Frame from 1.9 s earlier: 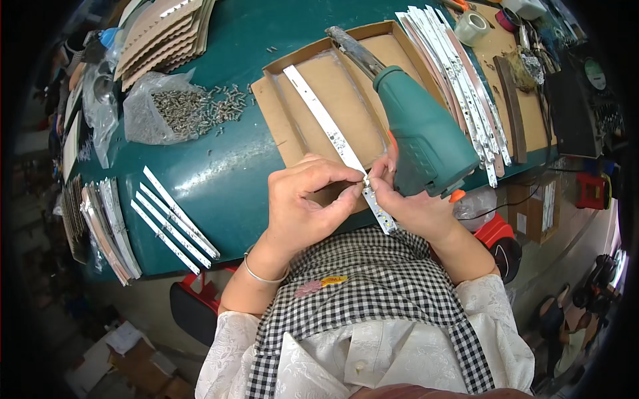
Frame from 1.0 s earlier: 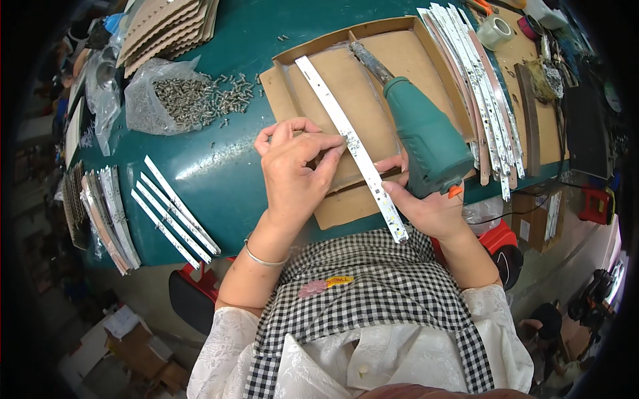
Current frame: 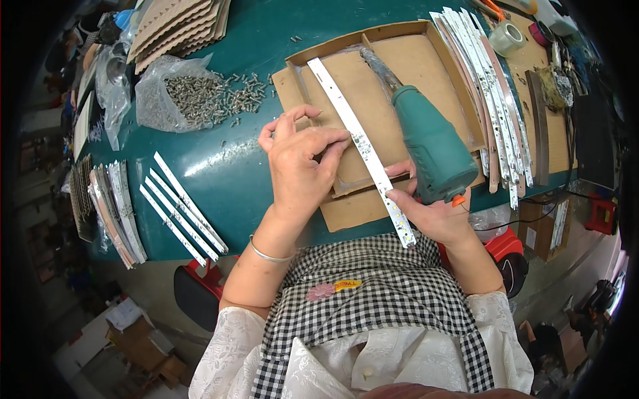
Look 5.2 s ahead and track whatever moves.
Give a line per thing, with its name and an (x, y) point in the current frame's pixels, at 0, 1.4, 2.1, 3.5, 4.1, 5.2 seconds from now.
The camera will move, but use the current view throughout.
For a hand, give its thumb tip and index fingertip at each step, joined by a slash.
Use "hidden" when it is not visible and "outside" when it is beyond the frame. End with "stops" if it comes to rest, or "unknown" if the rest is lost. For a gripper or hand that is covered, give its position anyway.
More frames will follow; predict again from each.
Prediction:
green soldering gun: (426, 138) (423, 139) (420, 138) (478, 171) (482, 167) (523, 166)
right hand: (389, 195)/(406, 148) (387, 199)/(403, 152) (387, 196)/(400, 152) (457, 229)/(464, 186) (460, 225)/(469, 179) (492, 229)/(500, 169)

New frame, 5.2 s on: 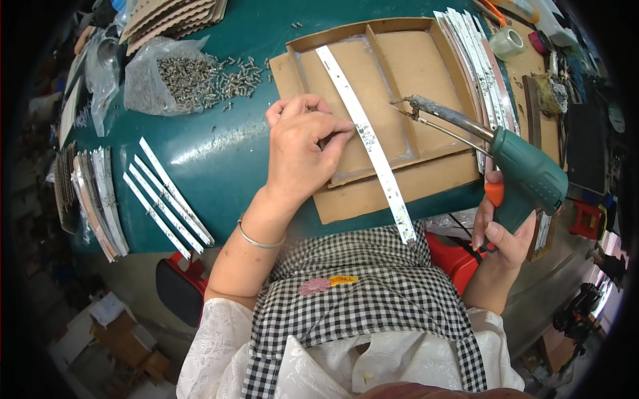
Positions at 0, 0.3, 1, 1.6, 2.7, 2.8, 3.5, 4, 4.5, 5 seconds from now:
green soldering gun: (519, 165) (530, 172) (589, 193) (537, 114) (579, 163) (565, 162) (461, 162) (463, 156) (435, 152) (429, 143)
white LED strip: (368, 140) (368, 138) (375, 140) (220, 177) hidden hidden hidden hidden hidden hidden
white LED strip: hidden hidden hidden hidden (456, 99) (438, 109) (362, 136) (374, 136) stops
small capacitor: hidden hidden hidden hidden hidden hidden (215, 134) (320, 156) (387, 192) (391, 186)
left hand: (346, 133)/(348, 126) (344, 135)/(349, 120) (372, 194)/(392, 173) (288, 253)/(292, 231) (185, 204)/(184, 193) (189, 192)/(186, 181) (209, 135)/(204, 131) (309, 160)/(309, 146) (379, 204)/(377, 188) (382, 195)/(382, 184)
right hand: (489, 225)/(496, 167) (499, 229)/(503, 175) (542, 199)/(571, 180) (525, 135)/(550, 126) (518, 191)/(547, 157) (499, 196)/(533, 157) (413, 196)/(429, 173) (409, 193)/(433, 166) (401, 194)/(411, 164) (389, 193)/(412, 145)

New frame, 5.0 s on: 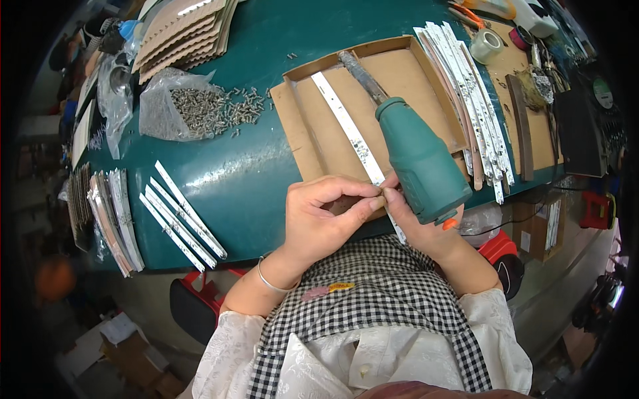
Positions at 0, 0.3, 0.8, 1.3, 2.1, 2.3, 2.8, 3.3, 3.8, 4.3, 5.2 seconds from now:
green soldering gun: (414, 152) (434, 142) (429, 153) (422, 153) (418, 147) (417, 147) (420, 145) (422, 144) (437, 145) (476, 176) (474, 172)
small capacitor: (382, 195) (354, 164) (350, 144) (350, 145) (353, 143) (354, 143) (356, 145) stops
left hand: (374, 203)/(373, 193) (346, 168)/(347, 162) (344, 149)/(347, 142) (344, 151)/(347, 143) (345, 149)/(349, 140) (345, 149)/(349, 141) (345, 151)/(352, 143) (350, 151)/(354, 144) stops
right hand: (382, 201)/(399, 156) (398, 184)/(404, 161) (401, 192)/(407, 165) (397, 193)/(403, 168) (391, 192)/(397, 165) (391, 192)/(397, 164) (390, 190)/(399, 166) (394, 186)/(399, 165) (406, 188)/(413, 155) (455, 236)/(462, 185) (454, 229)/(459, 190)

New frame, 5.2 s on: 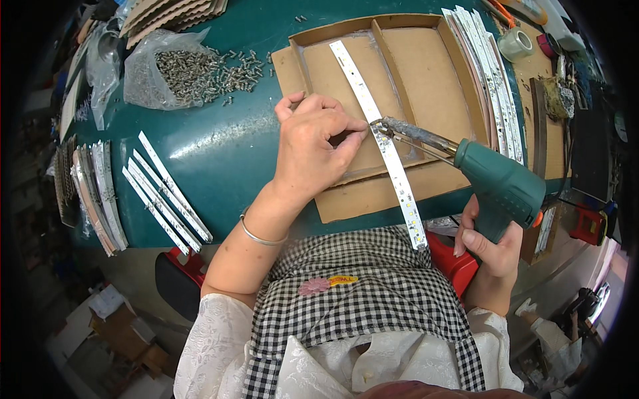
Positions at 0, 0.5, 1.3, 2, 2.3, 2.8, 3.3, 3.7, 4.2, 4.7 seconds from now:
green soldering gun: (491, 175) (507, 171) (536, 178) (579, 187) (555, 148) (544, 144) (582, 163) (593, 205) (484, 160) (500, 163)
white LED strip: (382, 141) (382, 141) (382, 141) (388, 145) (366, 160) (157, 210) (157, 207) (157, 209) hidden hidden
white LED strip: hidden hidden hidden hidden hidden hidden (527, 106) (499, 126) (382, 135) (386, 136)
right hand: (463, 233)/(472, 190) (477, 234)/(483, 182) (503, 242)/(506, 180) (538, 188)/(560, 184) (527, 167)/(551, 160) (528, 158)/(547, 151) (547, 164)/(566, 155) (533, 215)/(561, 184) (432, 196)/(463, 160) (440, 198)/(474, 155)

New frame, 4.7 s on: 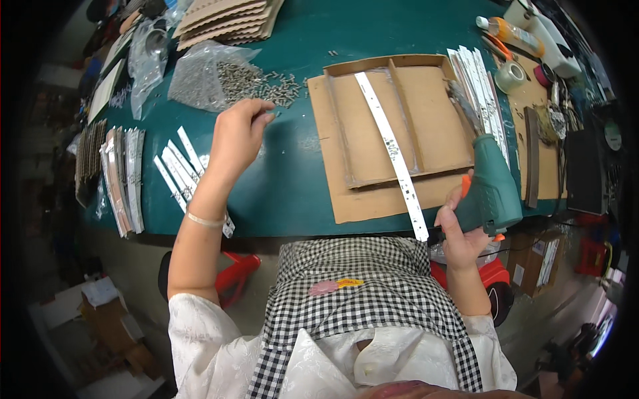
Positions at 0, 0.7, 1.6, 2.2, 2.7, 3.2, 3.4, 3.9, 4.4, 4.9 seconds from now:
green soldering gun: (491, 177) (438, 160) (460, 157) (443, 159) (439, 159) (438, 156) (448, 156) (464, 173) (498, 197) (491, 196)
white LED strip: (394, 153) (394, 153) (394, 153) (393, 153) (393, 154) (395, 154) (397, 153) (408, 158) stops
small capacitor: (275, 111) (400, 199) (385, 153) (382, 141) (383, 143) (386, 142) (386, 143) (394, 146) stops
left hand: (270, 116)/(270, 110) (396, 206)/(393, 195) (378, 155)/(384, 151) (376, 146)/(378, 141) (376, 147)/(379, 142) (378, 147)/(385, 142) (380, 147)/(383, 142) (386, 155)/(387, 145) (389, 149)/(391, 141) (388, 147)/(392, 142)
right hand: (439, 208)/(468, 171) (404, 205)/(422, 164) (423, 189)/(430, 173) (416, 196)/(433, 163) (413, 198)/(429, 164) (416, 190)/(422, 169) (420, 194)/(429, 166) (431, 208)/(448, 182) (468, 239)/(480, 198) (464, 242)/(476, 205)

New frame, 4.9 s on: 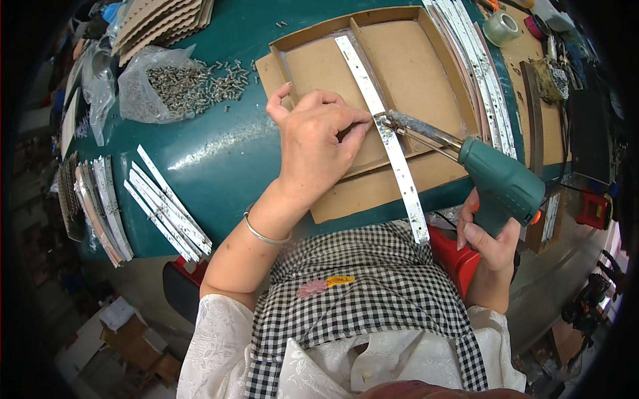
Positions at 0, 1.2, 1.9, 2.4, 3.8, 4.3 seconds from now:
green soldering gun: (494, 173) (544, 177) (546, 143) (537, 152) (430, 195) (475, 172)
white LED strip: (386, 133) (386, 133) (384, 135) (181, 202) hidden hidden
left hand: (362, 125)/(366, 119) (363, 126)/(364, 121) (399, 228)/(422, 212) (247, 263)/(248, 245) (228, 145)/(223, 137) (233, 109)/(225, 110)
right hand: (465, 229)/(476, 184) (515, 235)/(515, 173) (520, 161)/(544, 154) (520, 162)/(528, 159) (390, 223)/(420, 188) (416, 210)/(434, 193)

